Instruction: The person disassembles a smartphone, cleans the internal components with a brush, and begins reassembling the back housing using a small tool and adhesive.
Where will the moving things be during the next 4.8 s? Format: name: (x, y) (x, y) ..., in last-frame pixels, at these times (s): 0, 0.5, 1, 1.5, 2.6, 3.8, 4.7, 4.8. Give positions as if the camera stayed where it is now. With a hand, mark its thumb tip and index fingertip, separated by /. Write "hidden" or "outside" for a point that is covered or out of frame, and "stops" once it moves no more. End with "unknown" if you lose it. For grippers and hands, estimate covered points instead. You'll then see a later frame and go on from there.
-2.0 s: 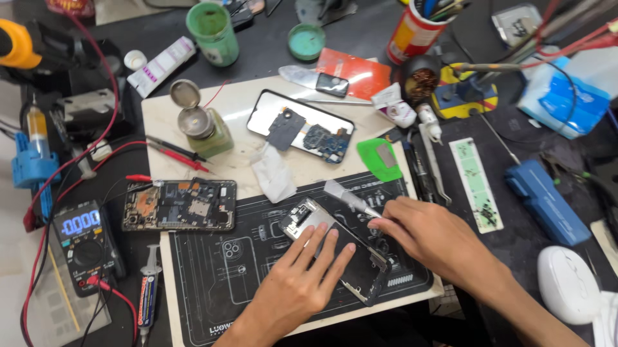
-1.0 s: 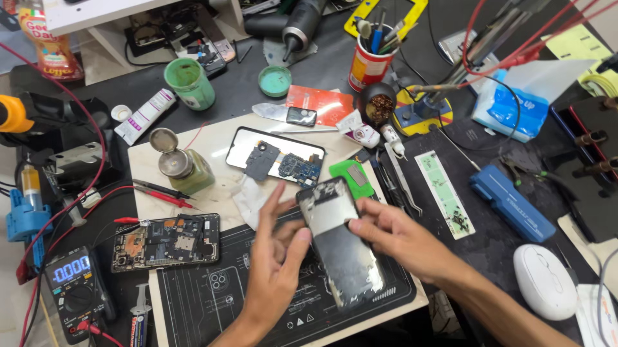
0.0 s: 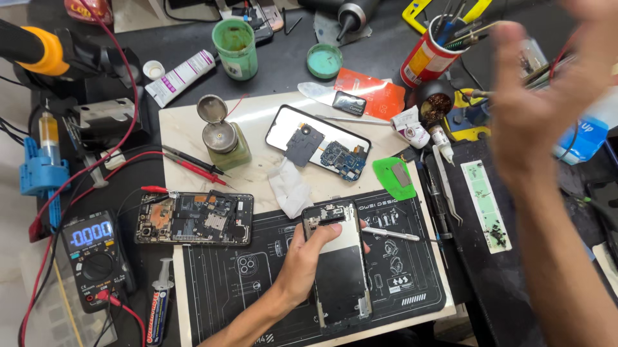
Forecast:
black and silver phone frame: (337, 262) (331, 261) (323, 259) (308, 245) (295, 233) (271, 222) (261, 223) (266, 224)
black cleaning brush: hidden (418, 202) (408, 226) (398, 248) (395, 234) (388, 269) (385, 265) (387, 274)
left hand: (334, 227)/(359, 226) (323, 221)/(349, 217) (316, 222)/(338, 217) (295, 209)/(315, 197) (273, 203)/(298, 189) (245, 203)/(269, 178) (230, 209)/(256, 181) (235, 206)/(260, 180)
right hand: (511, 46)/(539, 10) (397, 219)/(381, 197) (407, 255)/(367, 226) (393, 263)/(358, 243) (386, 254)/(351, 226) (377, 269)/(344, 245) (371, 272)/(344, 243) (367, 282)/(341, 252)

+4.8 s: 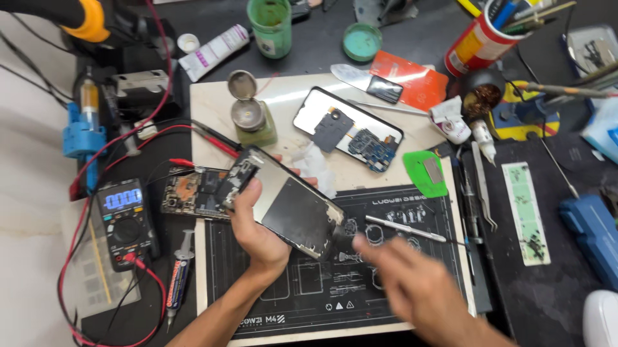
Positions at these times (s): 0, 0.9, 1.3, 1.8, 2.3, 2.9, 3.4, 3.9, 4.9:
black and silver phone frame: (283, 203) (350, 270) (352, 269) (353, 274) (352, 270) (348, 274) (350, 274) (349, 274) (355, 264)
black cleaning brush: (406, 265) (403, 242) (398, 265) (402, 263) (405, 251) (426, 216) (447, 190) (425, 208) (491, 202)
left hand: (252, 182)/(279, 159) (330, 195)/(378, 226) (334, 193)/(385, 230) (339, 197)/(384, 235) (337, 199)/(382, 233) (339, 196)/(390, 246) (330, 189)/(391, 247) (331, 190)/(392, 248) (331, 201)/(375, 233)
right hand: (384, 271)/(358, 239) (401, 274)/(357, 262) (396, 293)/(352, 276) (396, 296)/(358, 271) (395, 286)/(356, 262) (420, 235)/(379, 226) (430, 204)/(406, 186) (419, 231)/(378, 207) (471, 220)/(441, 196)

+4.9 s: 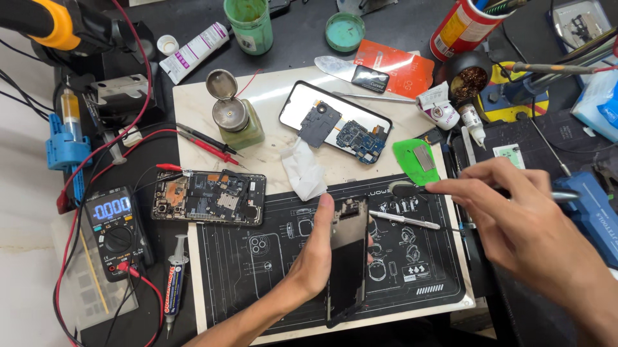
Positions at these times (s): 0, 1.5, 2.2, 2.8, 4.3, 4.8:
black and silver phone frame: (349, 261) (350, 263) (356, 273) (354, 276) (351, 274) (315, 229)
black cleaning brush: (483, 192) (442, 195) (425, 221) (421, 223) (421, 202) (437, 196)
left hand: (322, 199)/(369, 228) (318, 192)/(375, 225) (332, 199)/(387, 240) (335, 199)/(387, 241) (322, 193)/(383, 234) (253, 182)/(330, 186)
right hand: (464, 211)/(433, 188) (430, 223)/(395, 201) (374, 227)/(383, 203) (379, 226)/(379, 209) (396, 220)/(388, 205) (416, 208)/(407, 188)

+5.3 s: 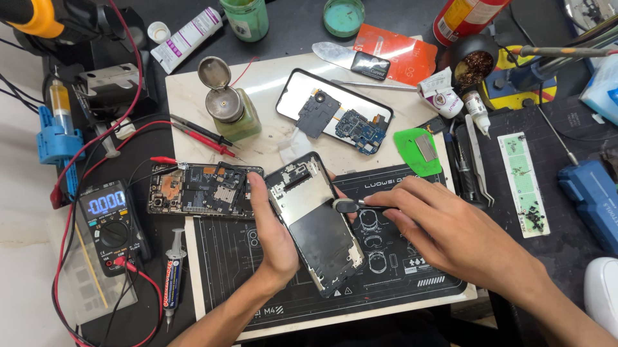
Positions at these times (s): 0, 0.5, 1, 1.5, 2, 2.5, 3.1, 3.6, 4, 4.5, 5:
black and silver phone frame: (315, 223) (309, 216) (320, 224) (313, 220) (289, 205) (280, 199) (303, 208) (314, 221) (316, 218) (332, 203) (327, 194)
black cleaning brush: (410, 205) (409, 235) (392, 219) (395, 245) (393, 254) (415, 224) (453, 150) (447, 144) hidden hidden hidden
left hand: (248, 173)/(330, 179) (241, 173)/(322, 172) (258, 175)/(332, 179) (250, 177)/(330, 178) (211, 176)/(292, 160) (195, 183)/(277, 158) (226, 165)/(308, 160) (253, 164)/(329, 172) (247, 163)/(329, 166) (272, 158)/(321, 149) (275, 155)/(316, 143)
right hand: (391, 221)/(375, 200) (397, 241)/(365, 224) (381, 223)/(353, 205) (379, 244)/(348, 231) (378, 254)/(348, 241) (400, 232)/(373, 219) (453, 157)/(449, 123) (435, 153)/(438, 131) (378, 169)/(384, 128) (368, 154)/(378, 107) (382, 160)/(400, 126)

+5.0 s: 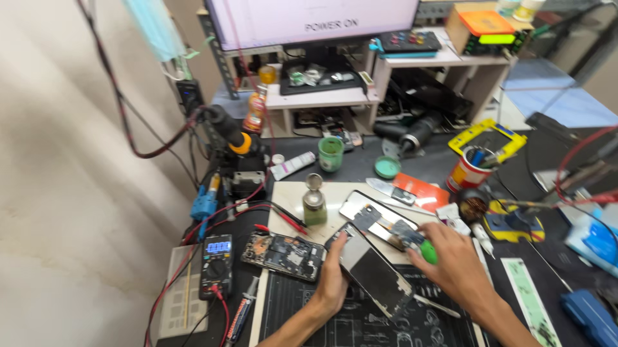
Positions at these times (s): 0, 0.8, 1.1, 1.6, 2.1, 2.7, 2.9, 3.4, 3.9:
black and silver phone frame: (371, 270) (371, 256) (375, 237) (374, 208) (371, 209) (369, 210) (366, 204) (370, 200) (370, 200)
silver craft knife: (436, 306) (436, 306) (436, 306) (436, 306) (436, 306) (436, 306) (436, 306) (436, 306) (432, 284)
left hand: (340, 235)/(365, 234) (348, 240)/(368, 242) (351, 236)/(364, 235) (347, 237)/(352, 222) (353, 239)/(369, 244) (365, 249)/(376, 250) (374, 251)/(383, 252) (390, 265)/(395, 264) (411, 281)/(416, 273)
right hand: (411, 253)/(422, 231) (376, 290)/(384, 234) (385, 268)/(389, 223) (378, 232)/(391, 193) (375, 234)/(389, 197) (377, 237)/(385, 195) (373, 230)/(383, 191) (409, 251)/(418, 213) (453, 303)/(456, 297)

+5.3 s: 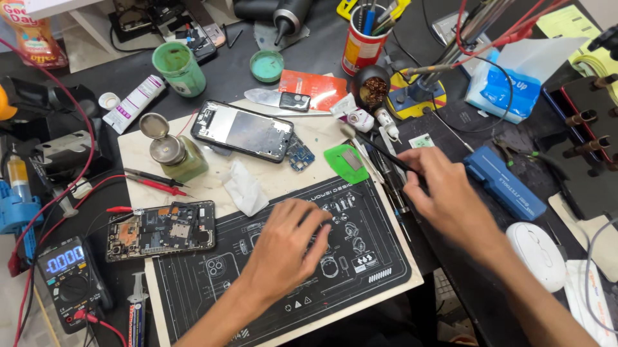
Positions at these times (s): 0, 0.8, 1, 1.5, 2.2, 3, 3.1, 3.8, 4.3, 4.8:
black cleaning brush: (388, 156) (407, 176) (405, 177) (399, 201) (380, 209) (356, 176) (357, 184) (364, 219) (394, 204) (406, 171)
green pry card with gray metal plate: (347, 163) (359, 176) (354, 168) (317, 195) (293, 196) (271, 194) (270, 194) (278, 196) (287, 198) (287, 198)
left hand: (326, 230)/(326, 217) (358, 162)/(345, 133) (360, 166)/(345, 153) (321, 189)/(313, 185) (291, 191)/(285, 189) (270, 187)/(263, 190) (269, 188)/(263, 191) (279, 190)/(271, 192) (287, 192)/(280, 193) (289, 192)/(282, 194)
right hand: (408, 177)/(405, 159) (423, 185)/(415, 173) (418, 186)/(413, 175) (400, 204)/(398, 199) (377, 207)/(377, 204) (356, 180)/(359, 178) (355, 187)/(356, 184) (362, 219)/(365, 216) (403, 202)/(402, 197) (401, 184)/(402, 178)

